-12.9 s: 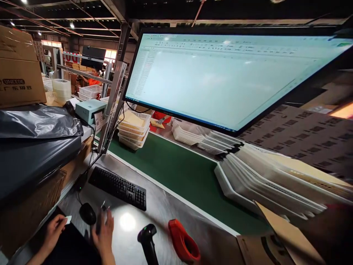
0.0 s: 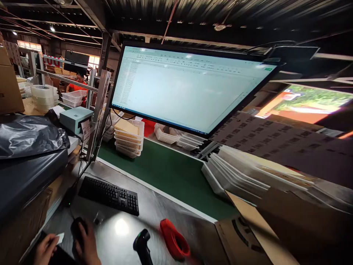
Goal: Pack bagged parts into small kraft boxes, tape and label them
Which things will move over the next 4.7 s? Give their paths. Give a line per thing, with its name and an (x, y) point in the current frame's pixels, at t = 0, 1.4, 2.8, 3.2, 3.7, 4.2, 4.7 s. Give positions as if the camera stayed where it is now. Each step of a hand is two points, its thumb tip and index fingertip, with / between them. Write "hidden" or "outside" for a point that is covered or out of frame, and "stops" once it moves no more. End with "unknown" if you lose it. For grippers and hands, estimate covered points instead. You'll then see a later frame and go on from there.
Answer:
small white label: (60, 238) (138, 233) (150, 258) hidden hidden hidden hidden
small clear bag with part: (99, 219) (110, 222) (142, 258) (147, 259) (152, 247) (155, 255) (126, 230)
left hand: (59, 237)/(58, 243) (114, 225)/(112, 217) outside/(150, 256) (152, 254)/(143, 255) (157, 247)/(151, 243) (162, 249)/(154, 252) (131, 224)/(126, 225)
right hand: (77, 247)/(79, 225) (139, 231)/(137, 234) (152, 255)/(152, 257) (152, 259)/(152, 264) (155, 247)/(153, 251) (158, 252)/(156, 257) outside

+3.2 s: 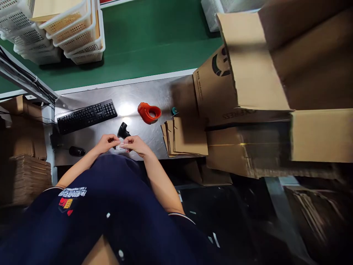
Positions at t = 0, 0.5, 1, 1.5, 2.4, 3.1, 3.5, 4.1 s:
small clear bag with part: (120, 145) (120, 138) (121, 142) (105, 136) hidden (107, 136) stops
small kraft box: hidden hidden hidden hidden (127, 147) (109, 155) stops
left hand: (121, 141)/(119, 143) (121, 137)/(119, 136) (124, 137)/(120, 141) (107, 130)/(106, 133) (116, 142)/(114, 141) (99, 158)/(98, 146) (106, 157)/(101, 144) (99, 153)/(101, 151)
right hand: (119, 146)/(124, 145) (119, 138)/(121, 140) (123, 139)/(123, 142) (154, 134)/(165, 127) (140, 147)/(142, 142) (116, 156)/(115, 144) (110, 157)/(113, 143) (116, 152)/(116, 150)

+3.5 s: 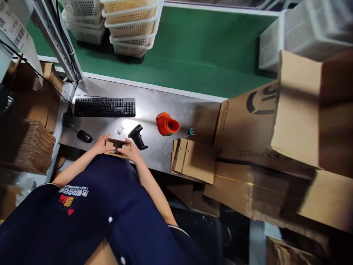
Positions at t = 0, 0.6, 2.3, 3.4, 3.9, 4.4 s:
small kraft box: (117, 146) (117, 147) (112, 143) (116, 141) (114, 136) (120, 140)
orange tape dispenser: (168, 124) (168, 124) hidden (132, 151) (129, 148) (139, 157)
left hand: (114, 149)/(111, 136) (109, 144)/(111, 142) (113, 139)/(113, 143) (112, 136)/(111, 139) (113, 143)/(116, 132) (114, 142)/(117, 132)
right hand: (118, 151)/(123, 139) (126, 148)/(126, 146) unknown

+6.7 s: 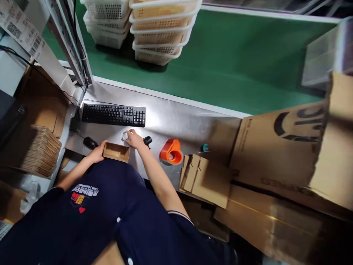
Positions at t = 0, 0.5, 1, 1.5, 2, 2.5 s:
small clear bag with part: (125, 137) (129, 139) (126, 147) (123, 155) hidden hidden
small kraft box: (116, 152) (121, 153) (122, 148) (125, 153) stops
left hand: (105, 157)/(108, 142) (110, 156)/(114, 142) (114, 153)/(122, 139) (120, 153)/(120, 143) (114, 157)/(118, 148) (118, 149)/(119, 140)
right hand: (129, 139)/(127, 132) (132, 142)/(129, 135) (128, 151)/(126, 144) (128, 157)/(134, 148) (133, 163)/(133, 154) (156, 156)/(166, 155)

